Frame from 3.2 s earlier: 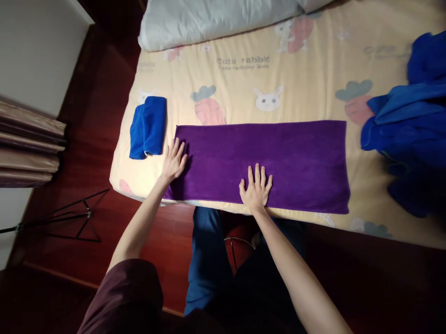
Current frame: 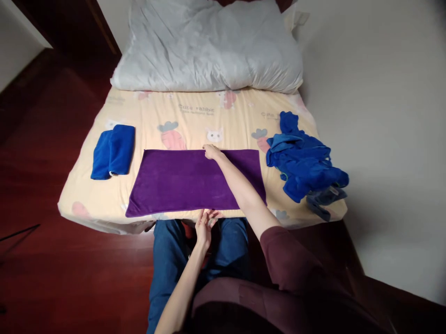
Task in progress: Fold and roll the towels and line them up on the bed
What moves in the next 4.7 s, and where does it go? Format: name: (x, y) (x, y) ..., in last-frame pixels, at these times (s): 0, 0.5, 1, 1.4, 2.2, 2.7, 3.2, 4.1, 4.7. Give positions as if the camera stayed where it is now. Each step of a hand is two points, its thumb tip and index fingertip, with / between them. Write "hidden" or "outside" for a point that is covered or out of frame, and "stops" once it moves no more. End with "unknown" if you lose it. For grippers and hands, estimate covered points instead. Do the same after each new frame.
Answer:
purple towel: (199, 180) (199, 180) (200, 179) (200, 177) (206, 183) (195, 177) (203, 195) (232, 256) (211, 167)
left hand: (207, 211)/(205, 208) (204, 208)/(205, 209) (202, 209)/(205, 208) (201, 210)/(203, 209) (170, 203)/(171, 206) (21, 62)/(44, 88) outside (163, 184)/(150, 189) (155, 176)/(157, 176)
right hand: (206, 154)/(202, 148) (202, 152)/(202, 150) (202, 149)/(201, 150) (201, 145)/(199, 142) (219, 116)/(227, 114) (306, 93)/(312, 80) (396, 104)/(391, 110) (330, 209)/(339, 197) (262, 188)/(270, 182)

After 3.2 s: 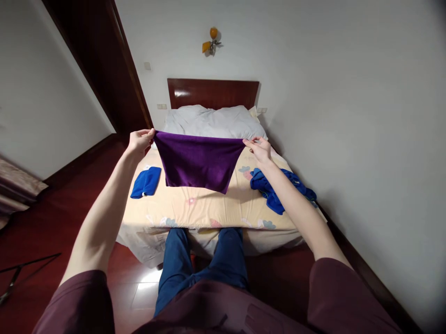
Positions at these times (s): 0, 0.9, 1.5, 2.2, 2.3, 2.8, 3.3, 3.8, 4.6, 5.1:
purple towel: (199, 162) (215, 207) (208, 178) (209, 199) (208, 203) stops
left hand: (156, 129)/(155, 134) (185, 173)/(179, 178) (178, 183)/(178, 186) (180, 218)/(179, 221) (180, 223)/(179, 225) (182, 225)/(181, 227) (197, 198)/(195, 191) (198, 189)/(193, 182) (184, 226)/(183, 216) (187, 226)/(193, 221)
right hand: (242, 139)/(253, 141) (254, 179)/(265, 178) (238, 189)/(246, 188) (234, 215)/(243, 217) (235, 220)/(243, 221) (237, 217)/(238, 217) (215, 198)/(216, 191) (220, 189)/(224, 184) (232, 221)/(229, 215) (236, 223)/(230, 217)

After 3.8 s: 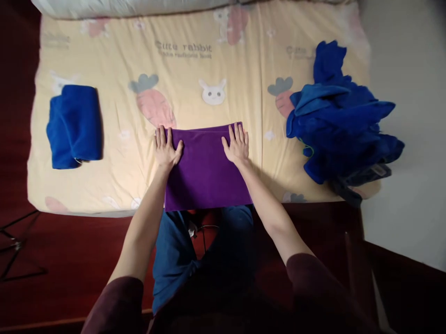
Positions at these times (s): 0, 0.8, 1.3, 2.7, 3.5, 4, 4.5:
purple towel: (206, 168) (206, 168) (204, 168) (205, 159) (204, 158) (204, 165) (203, 160)
left hand: (182, 142)/(170, 127) (167, 216)/(162, 199) (173, 212)/(181, 202) (164, 191)/(165, 195) (164, 191)/(165, 194) (171, 210)/(169, 197) (177, 203)/(179, 185)
right hand: (223, 139)/(230, 126) (243, 202)/(239, 190) (247, 201)/(239, 192) (250, 179)/(250, 181) (247, 173)/(246, 178) (247, 186)/(246, 174) (237, 193)/(232, 179)

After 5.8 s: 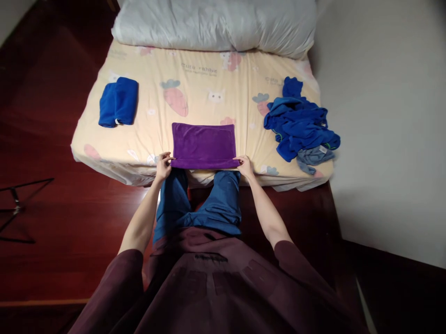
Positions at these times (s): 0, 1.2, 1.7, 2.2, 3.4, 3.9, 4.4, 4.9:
left hand: (173, 162)/(175, 160) (171, 155)/(170, 158) (172, 153)/(169, 156) (184, 165)/(189, 151) (174, 165)/(181, 156) (173, 155)/(173, 157) (173, 153)/(172, 157) (182, 165)/(186, 153)
right hand: (237, 164)/(232, 160) (236, 153)/(239, 162) (238, 152)/(238, 155) (227, 162)/(224, 151) (237, 164)/(230, 157) (234, 155)/(235, 160) (235, 153)/(238, 161) (233, 164)/(230, 153)

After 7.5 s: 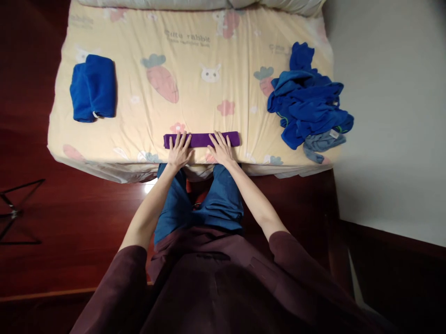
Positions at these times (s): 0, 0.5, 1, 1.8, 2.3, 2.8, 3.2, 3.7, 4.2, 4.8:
purple towel: (201, 140) (197, 139) (198, 139) (154, 107) (80, 80) (92, 85) (96, 67) (110, 92) stops
left hand: (195, 150)/(192, 135) (185, 161)/(173, 151) (175, 134)/(174, 138) (102, 72)/(103, 72) outside (11, 49)/outside (54, 98)/(27, 75) (119, 126)/(120, 118) (206, 146)/(208, 137) (205, 149)/(207, 138)
right hand: (211, 146)/(210, 133) (226, 141)/(222, 130) (226, 144)/(221, 133) (163, 145)/(165, 136) (89, 131)/(90, 120) (94, 132)/(98, 118) (145, 153)/(152, 129) (206, 176)/(209, 166) (226, 170)/(225, 166) (314, 113)/(312, 110)

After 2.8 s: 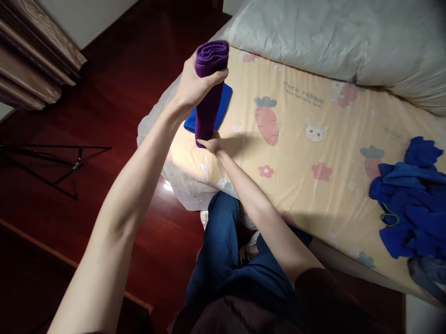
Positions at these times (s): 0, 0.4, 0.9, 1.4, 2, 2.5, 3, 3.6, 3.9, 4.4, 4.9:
purple towel: (209, 98) (230, 90) (216, 108) stops
blue towel: hidden hidden hidden hidden outside (400, 242) (337, 250) (300, 255) (304, 262) (296, 276) (308, 312)
left hand: (230, 72)/(223, 48) (219, 115)/(210, 90) (223, 145)/(224, 137) (291, 199)/(296, 191) (284, 200)/(292, 190) (284, 201)/(290, 191) (292, 206)/(291, 197) (265, 253)/(270, 244) (286, 264)/(283, 253) (282, 286)/(284, 289) outside
right hand: (195, 139)/(203, 127) (228, 178)/(248, 160) (281, 233)/(287, 223) (312, 242)/(311, 236) outside unknown

